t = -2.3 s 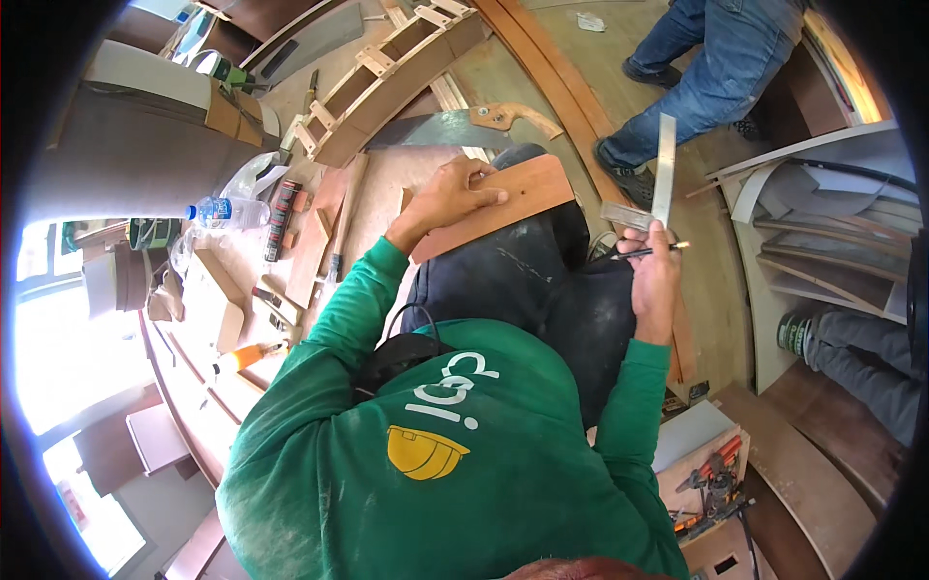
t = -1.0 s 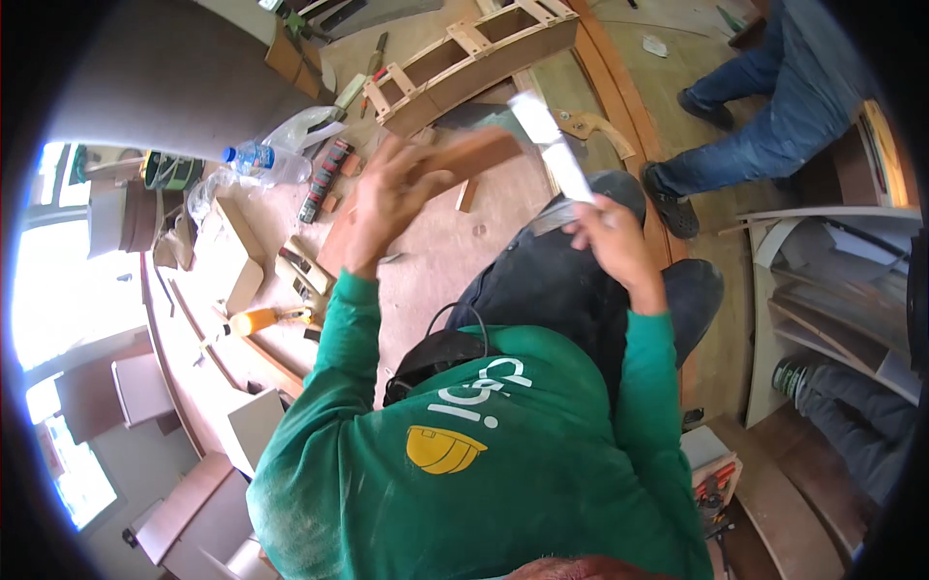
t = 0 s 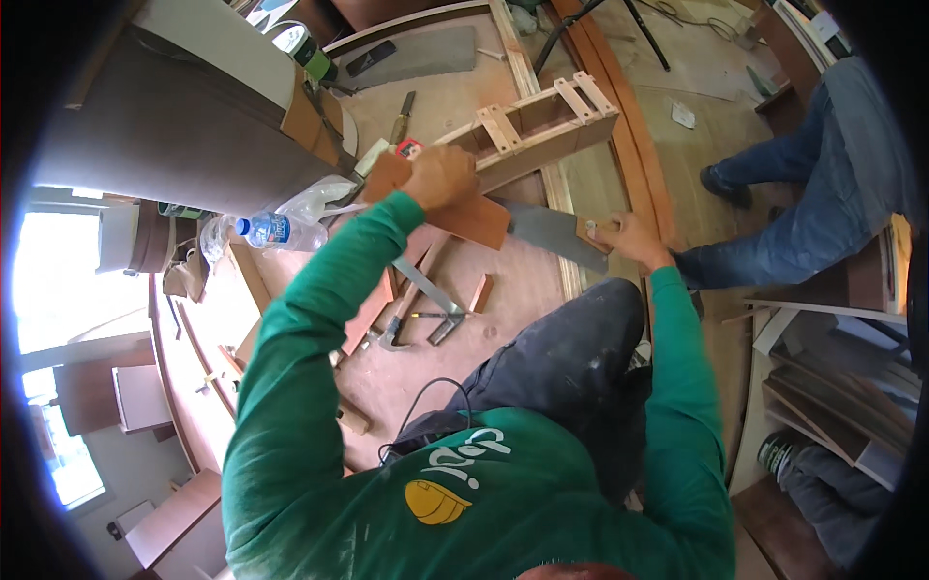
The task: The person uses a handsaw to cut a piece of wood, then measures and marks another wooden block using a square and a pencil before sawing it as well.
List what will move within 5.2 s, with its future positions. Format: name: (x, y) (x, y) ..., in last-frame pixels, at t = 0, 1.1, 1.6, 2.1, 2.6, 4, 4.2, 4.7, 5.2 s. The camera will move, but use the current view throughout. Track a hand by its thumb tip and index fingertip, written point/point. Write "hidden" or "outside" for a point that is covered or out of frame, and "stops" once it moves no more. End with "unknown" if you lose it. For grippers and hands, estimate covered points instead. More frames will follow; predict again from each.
short reddish-brown wooden board: (438, 200) (542, 230) (535, 222) (535, 244) stops
handsaw with wooden handle: (569, 236) (675, 361) (644, 346) (626, 345) (608, 363) (604, 319) (607, 320) (612, 372) (610, 393)
left hand: (479, 183)/(455, 172) (561, 199)/(532, 188) (561, 211)/(554, 193) (584, 225)/(576, 214) (589, 220)/(574, 211) (583, 224)/(581, 216) (583, 225)/(583, 217) (579, 227)/(587, 214) (588, 217)/(574, 209)
right hand: (594, 232)/(612, 227) (677, 441)/(694, 420) (638, 434)/(667, 397) (619, 429)/(647, 397) (594, 440)/(623, 406) (601, 390)/(627, 363) (603, 393)/(629, 365) (598, 456)/(625, 429) (597, 473)/(623, 447)

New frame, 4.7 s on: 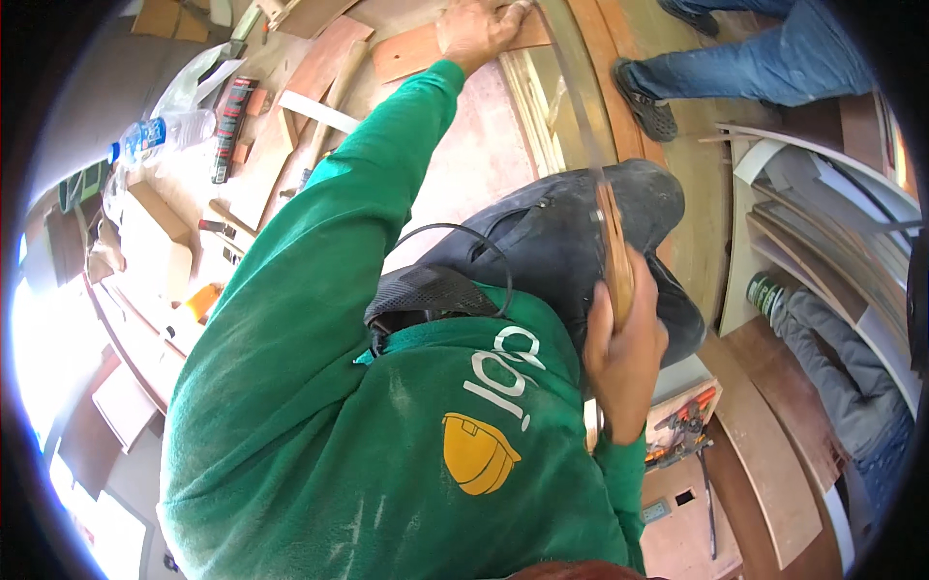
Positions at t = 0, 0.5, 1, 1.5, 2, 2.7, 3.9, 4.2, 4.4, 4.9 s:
handsaw with wooden handle: (595, 159) (598, 187) (586, 151) (580, 116) (575, 66) (589, 141) (601, 152) (576, 86) (604, 158) (606, 175)
right hand: (599, 279)/(628, 238) (602, 304)/(630, 262) (598, 269)/(626, 230) (595, 230)/(617, 194) (591, 168)/(613, 135) (609, 272)/(633, 226) (621, 269)/(639, 228) (596, 189)/(615, 158) (619, 279)/(641, 233) (620, 296)/(642, 254)

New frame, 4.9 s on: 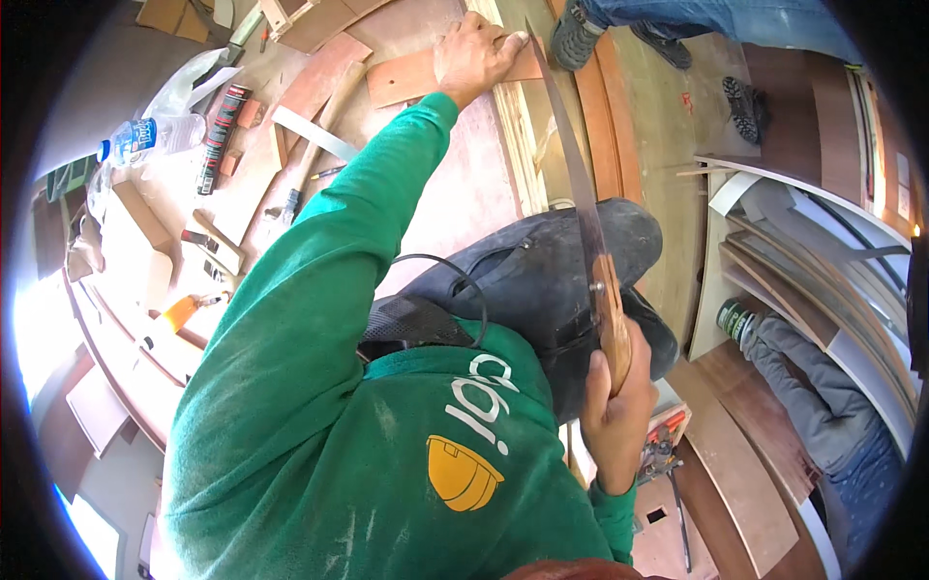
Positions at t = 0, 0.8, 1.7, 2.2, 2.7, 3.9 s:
handsaw with wooden handle: (591, 220) (570, 98) (570, 138) (577, 163) (583, 184) (567, 110)
right hand: (596, 335)/(619, 296) (581, 184)/(598, 162) (587, 239)/(603, 212) (589, 257)/(606, 227) (593, 301)/(614, 267) (575, 204)/(597, 177)

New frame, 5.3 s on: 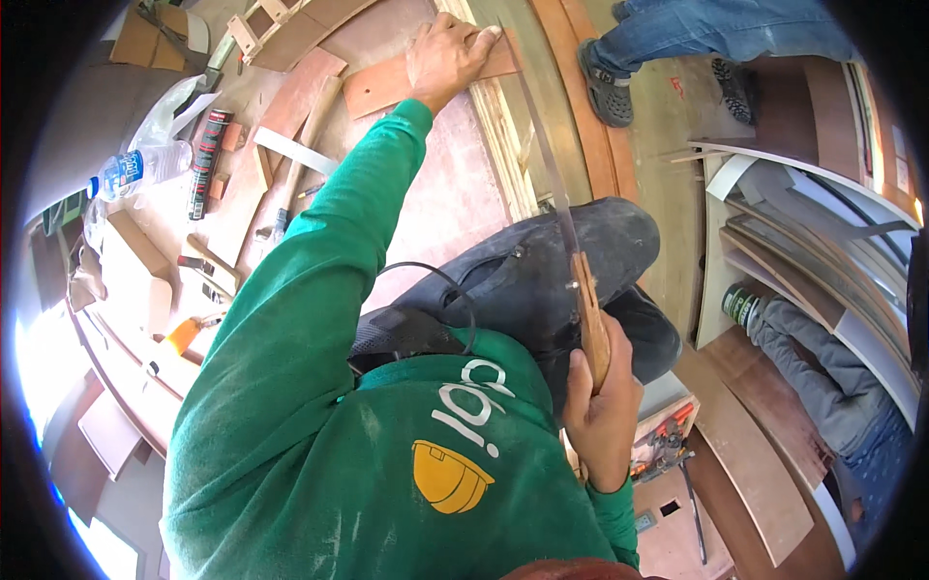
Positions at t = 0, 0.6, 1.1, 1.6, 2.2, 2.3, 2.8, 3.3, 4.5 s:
handsaw with wooden handle: (566, 220) (560, 192) (564, 219) (567, 234) (558, 198) (541, 125) (546, 158) (551, 201) (539, 141)
right hand: (575, 336)/(602, 291) (574, 300)/(596, 262) (569, 328)/(596, 283) (568, 341)/(598, 295) (563, 305)/(591, 262) (551, 228)/(575, 194) (553, 264)/(581, 225) (554, 310)/(582, 269) (544, 234)/(570, 199)

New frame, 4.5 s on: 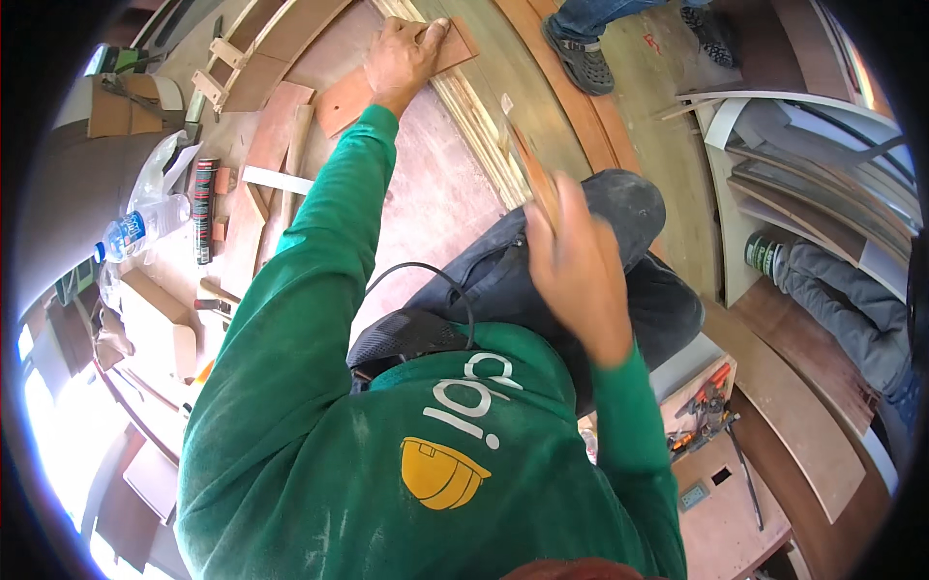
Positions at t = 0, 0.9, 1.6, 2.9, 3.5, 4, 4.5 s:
handsaw with wooden handle: (508, 122) (537, 189) (531, 170) (502, 95) (503, 98) (506, 102) (526, 156)
right hand: (533, 214)/(554, 174) (567, 305)/(588, 253) (561, 285)/(584, 237) (528, 187)/(546, 149) (531, 198)/(547, 158) (530, 198)/(549, 157) (550, 255)/(572, 207)

